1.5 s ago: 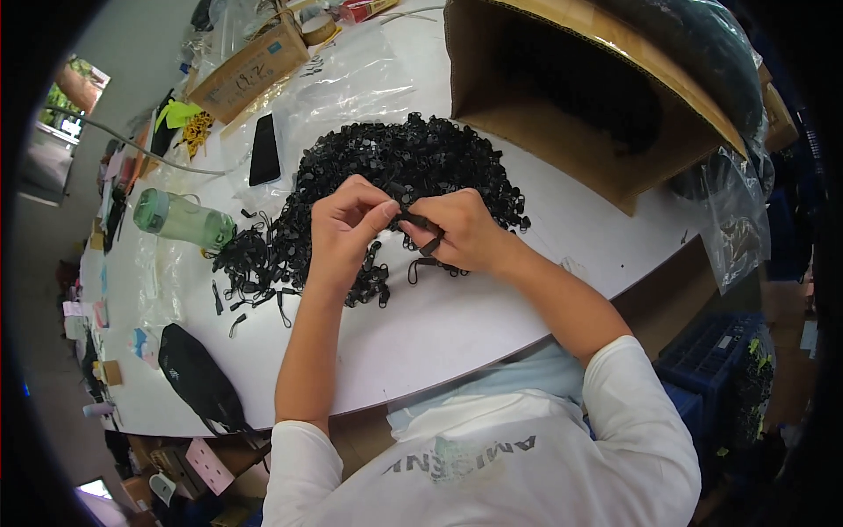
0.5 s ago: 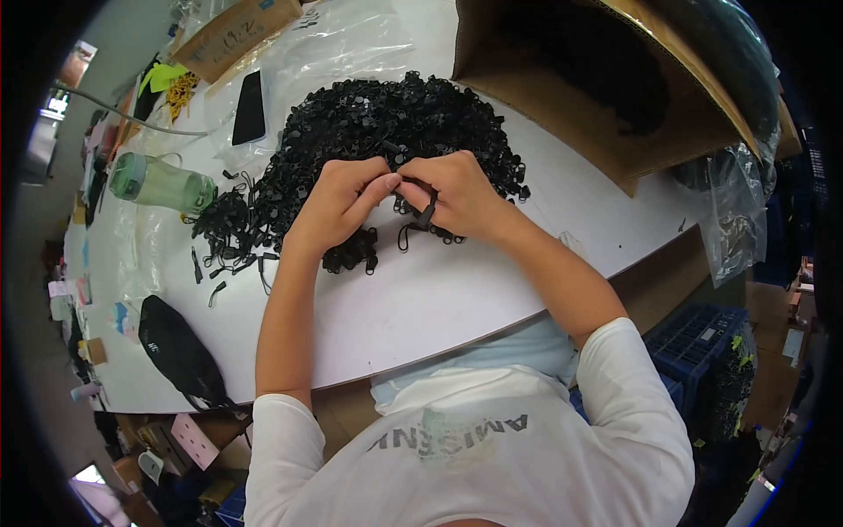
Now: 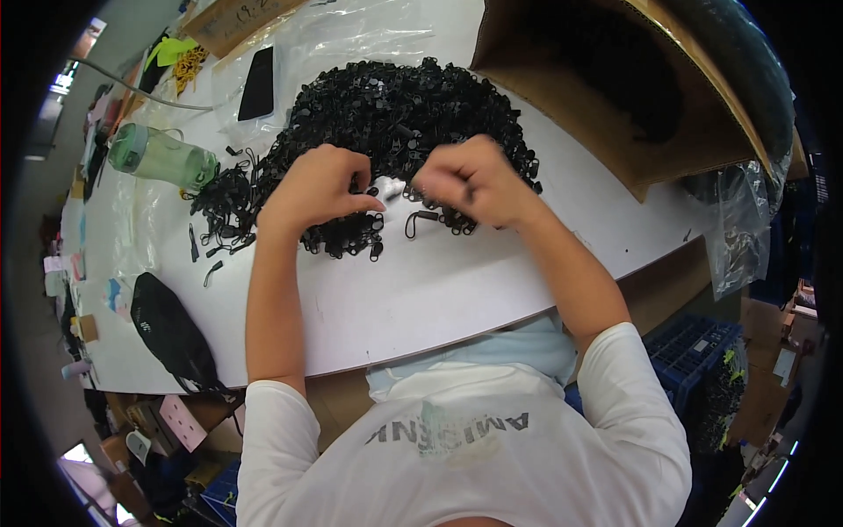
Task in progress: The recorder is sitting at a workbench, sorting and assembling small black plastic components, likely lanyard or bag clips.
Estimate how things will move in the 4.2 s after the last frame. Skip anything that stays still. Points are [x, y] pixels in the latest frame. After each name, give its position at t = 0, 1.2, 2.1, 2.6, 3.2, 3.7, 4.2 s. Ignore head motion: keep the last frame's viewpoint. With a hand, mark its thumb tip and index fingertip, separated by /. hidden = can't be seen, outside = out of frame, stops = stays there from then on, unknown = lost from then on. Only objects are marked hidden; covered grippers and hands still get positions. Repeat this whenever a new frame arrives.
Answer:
black corded zipper pull: hidden [452, 142] [452, 172] [428, 167] [445, 188] [434, 190] [439, 194]
left hand: [378, 209]/[359, 194] [350, 170]/[345, 165] [379, 174]/[371, 169] [381, 173]/[377, 168] [410, 193]/[410, 185] [411, 196]/[410, 191] [417, 192]/[414, 181]
right hand: [422, 184]/[427, 187] [440, 155]/[421, 123] [442, 158]/[432, 151] [421, 168]/[435, 172] [430, 186]/[429, 188] [426, 199]/[432, 200] [427, 207]/[430, 209]

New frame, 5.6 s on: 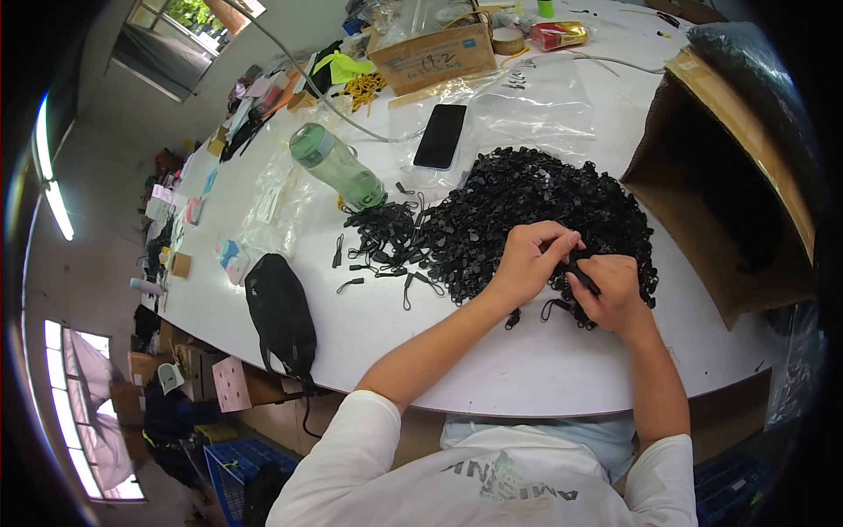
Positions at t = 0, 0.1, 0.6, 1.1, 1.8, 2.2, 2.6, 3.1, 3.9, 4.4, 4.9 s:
black corded zipper pull: [580, 270] [586, 267] [588, 276] [575, 267] [574, 256] [583, 277] [568, 252] [570, 276] [559, 266] [566, 281] [561, 338]
left hand: [574, 235]/[577, 247] [576, 235]/[582, 246] [572, 242]/[573, 245] [557, 250]/[562, 242] [559, 235]/[561, 228] [579, 278]/[578, 266] [560, 243]/[553, 243] [564, 253]/[551, 260] [550, 244]/[520, 253] [569, 254]/[542, 257] [444, 171]/[473, 188]
right hand: [571, 278]/[580, 275] [575, 273]/[585, 272] [576, 274]/[583, 272] [569, 267]/[576, 262] [569, 265]/[582, 266] [568, 276]/[578, 273] [576, 259]/[581, 264] [568, 281]/[573, 284] [550, 294]/[552, 262] [561, 294]/[566, 282] [569, 323]/[572, 313]

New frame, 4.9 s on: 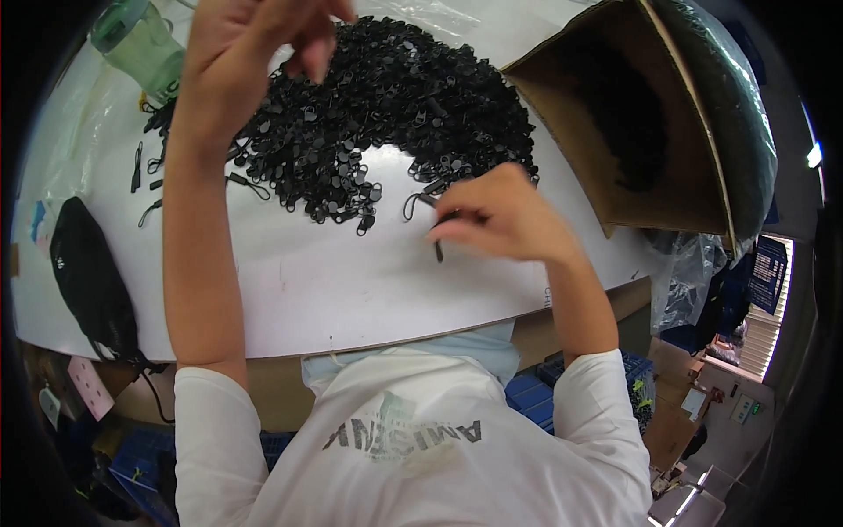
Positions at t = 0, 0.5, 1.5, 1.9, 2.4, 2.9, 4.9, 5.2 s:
black corded zipper pull: hidden hidden hidden [487, 107] [468, 108] [429, 132] [470, 130] [456, 134]
left hand: outside/[352, 14] [379, 98]/[357, 72] [385, 137]/[381, 118] [394, 120]/[388, 111] [424, 114]/[413, 117] [431, 122]/[412, 126] [453, 102]/[457, 106] [430, 120]/[439, 111]
right hand: [449, 222]/[452, 210] [432, 109]/[464, 98] [512, 91]/[501, 123] [488, 103]/[485, 124] [463, 110]/[463, 105] [424, 146]/[440, 153] [454, 135]/[457, 131] [445, 133]/[449, 138]

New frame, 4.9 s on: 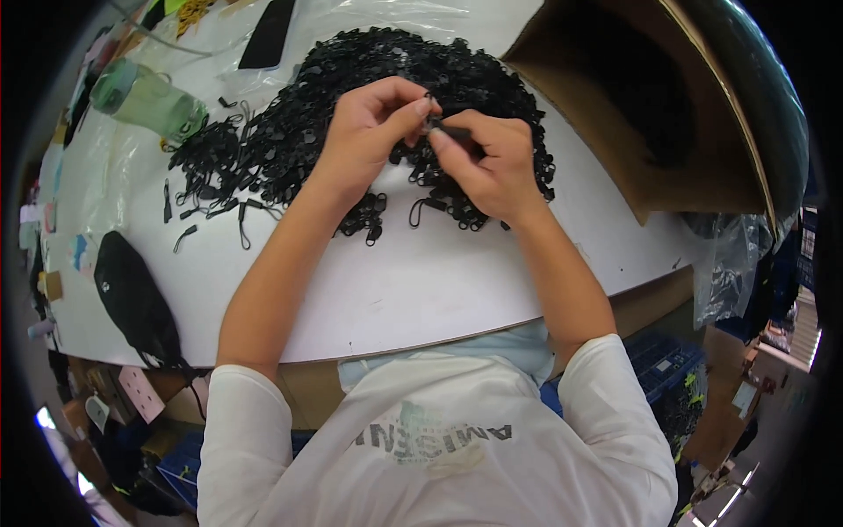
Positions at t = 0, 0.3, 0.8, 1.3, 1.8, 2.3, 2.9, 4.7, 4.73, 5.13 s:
black corded zipper pull: [450, 130] [442, 136] [441, 127] [433, 131] [430, 138] [443, 138] [431, 137] [498, 48] [489, 44] [401, 48]
left hand: [428, 106]/[436, 108] [414, 127]/[422, 116] [409, 124]/[413, 112] [411, 124]/[421, 108] [407, 124]/[409, 110] [444, 141]/[435, 130] [425, 126]/[410, 142] [451, 95]/[448, 115] [454, 99]/[447, 114] [427, 75]/[413, 52]
right hand: [433, 139]/[437, 134] [429, 137]/[438, 141] [425, 133]/[431, 138] [425, 140]/[436, 146] [420, 145]/[434, 150] [431, 151]/[444, 150] [426, 152]/[446, 155] [497, 54]/[466, 20] [490, 52]/[456, 19] [411, 52]/[342, 43]

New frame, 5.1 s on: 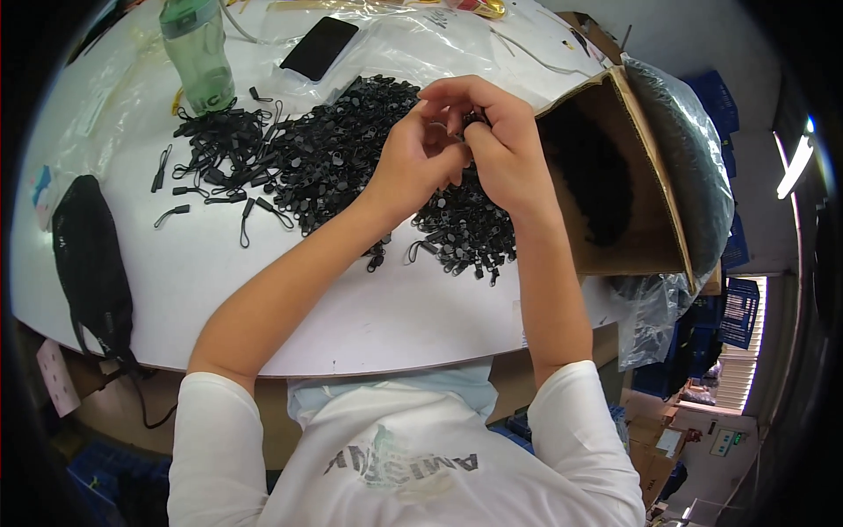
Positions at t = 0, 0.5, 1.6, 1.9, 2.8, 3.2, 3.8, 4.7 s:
left hand: [473, 145]/[463, 122] [456, 114]/[454, 120] [421, 126]/[410, 127] [422, 140]/[411, 140] [463, 95]/[449, 97] [484, 155]/[474, 153] [501, 180]/[494, 174] [484, 211]/[490, 205]
right hand: [476, 126]/[433, 98] [474, 114]/[434, 80] [475, 174]/[467, 154] [469, 187]/[460, 164] [448, 188]/[445, 170] [484, 184]/[502, 148] [465, 189]/[519, 146] [427, 207]/[444, 156]

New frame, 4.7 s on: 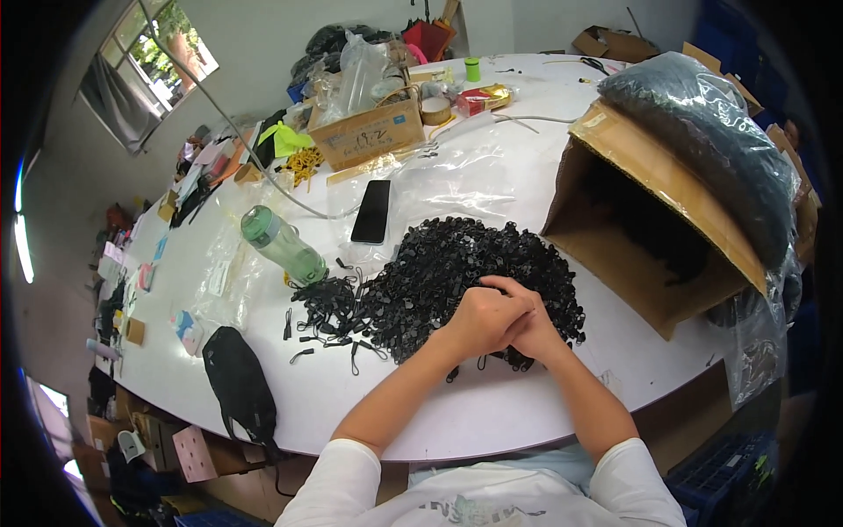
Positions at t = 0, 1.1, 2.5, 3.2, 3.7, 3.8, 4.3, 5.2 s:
black corded zipper pull: hidden hidden [496, 279] [515, 295] [514, 300] [515, 302] [508, 298] [506, 301]
left hand: [526, 313]/[526, 308] [494, 262]/[486, 266] [489, 272]/[481, 280] [508, 276]/[501, 285] [505, 280]/[495, 306] [510, 285]/[496, 311] [501, 275]/[505, 277] [491, 294]/[493, 290]
right hand: [484, 322]/[486, 276] [481, 310]/[485, 311] [502, 291]/[502, 280] [508, 296]/[508, 281] [507, 301]/[510, 290] [507, 304]/[510, 294] [497, 303]/[502, 297] [499, 302]/[508, 307]

